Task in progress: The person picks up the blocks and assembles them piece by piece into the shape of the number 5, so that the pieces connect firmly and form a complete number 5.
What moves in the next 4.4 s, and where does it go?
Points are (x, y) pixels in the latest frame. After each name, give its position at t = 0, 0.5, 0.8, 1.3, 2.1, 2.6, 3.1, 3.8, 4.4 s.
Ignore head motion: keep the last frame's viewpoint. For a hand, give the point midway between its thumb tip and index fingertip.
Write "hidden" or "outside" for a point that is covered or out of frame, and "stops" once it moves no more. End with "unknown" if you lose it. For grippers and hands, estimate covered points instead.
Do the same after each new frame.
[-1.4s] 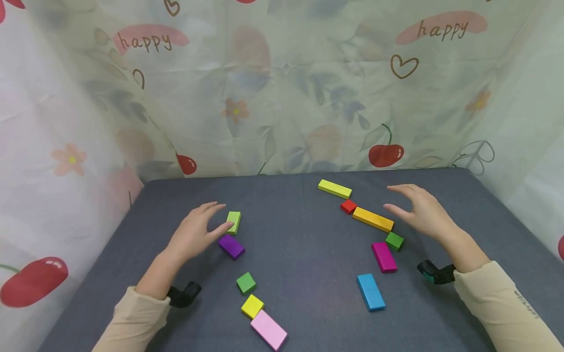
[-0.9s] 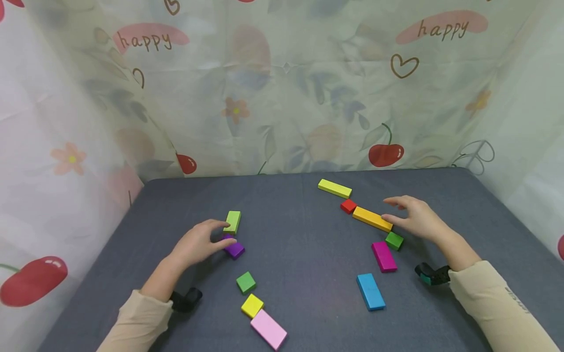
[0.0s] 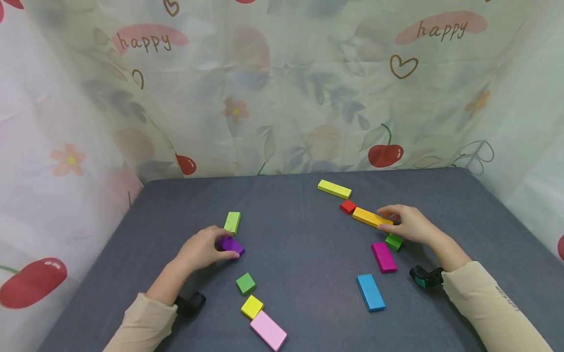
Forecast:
long orange block: (373, 219) (372, 219) (372, 219) (372, 219) (365, 215) (352, 214) (336, 215) (314, 216) (308, 216)
right hand: (375, 219) (375, 220) (375, 221) (375, 221) (369, 217) (357, 216) (341, 216) (320, 216) (313, 214)

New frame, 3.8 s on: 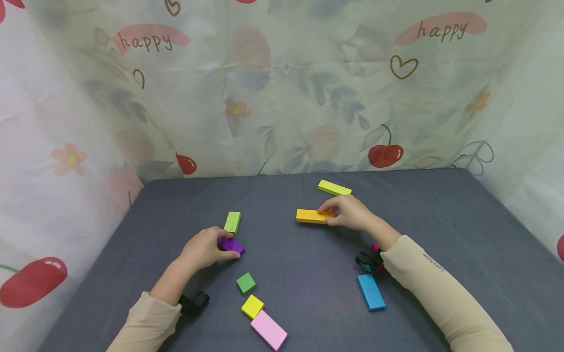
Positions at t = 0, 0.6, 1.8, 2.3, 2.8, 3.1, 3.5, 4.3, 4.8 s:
purple block: (233, 245) (232, 246) (232, 246) (233, 246) (235, 245) (246, 237) (262, 229) (280, 222) (283, 221)
left hand: (238, 244) (238, 244) (238, 244) (239, 244) (242, 243) (252, 236) (268, 228) (284, 221) (286, 219)

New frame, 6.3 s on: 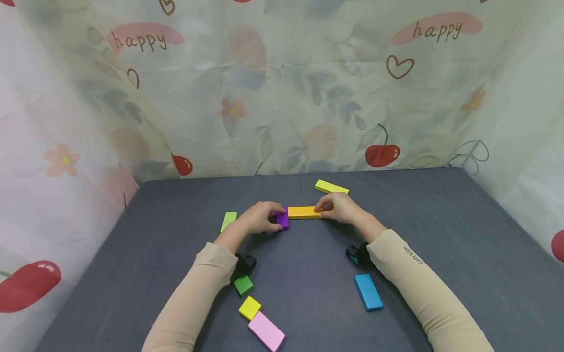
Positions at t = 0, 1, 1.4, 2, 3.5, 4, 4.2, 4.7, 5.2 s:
small red block: hidden hidden hidden hidden (345, 207) (343, 206) (339, 206) (334, 208) (331, 210)

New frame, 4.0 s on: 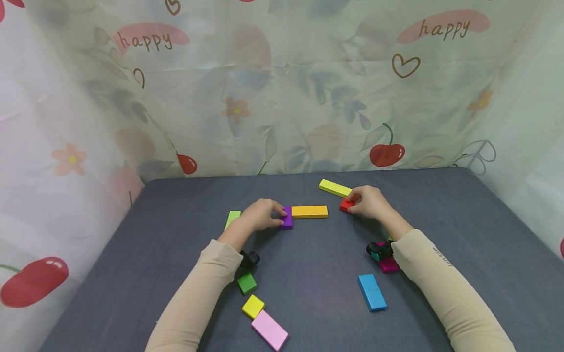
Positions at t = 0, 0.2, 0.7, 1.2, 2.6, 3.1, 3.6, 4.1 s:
small red block: (347, 206) (343, 206) (338, 208) (335, 210) stops
right hand: (345, 205) (341, 205) (338, 207) (335, 209) (333, 211) (333, 211) (333, 211) (325, 210)

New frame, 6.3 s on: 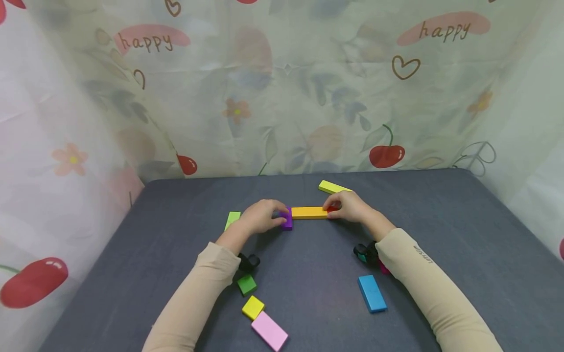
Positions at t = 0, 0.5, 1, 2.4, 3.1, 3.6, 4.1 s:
lime green rectangular block: (233, 219) (233, 219) (233, 224) (242, 227) (254, 230) (268, 236) (275, 241)
left hand: (287, 216) (260, 208) (239, 220) (244, 228) (257, 231) (269, 237) (277, 241)

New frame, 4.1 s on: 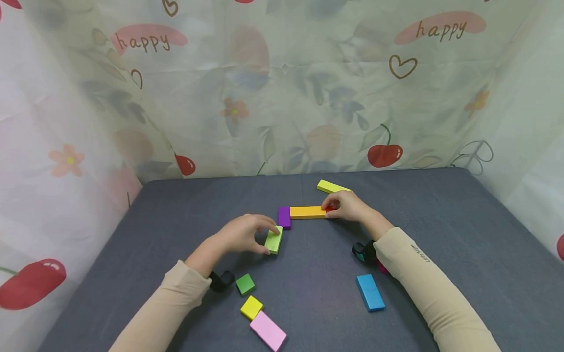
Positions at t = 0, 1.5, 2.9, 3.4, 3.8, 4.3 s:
lime green rectangular block: (273, 240) (284, 242) stops

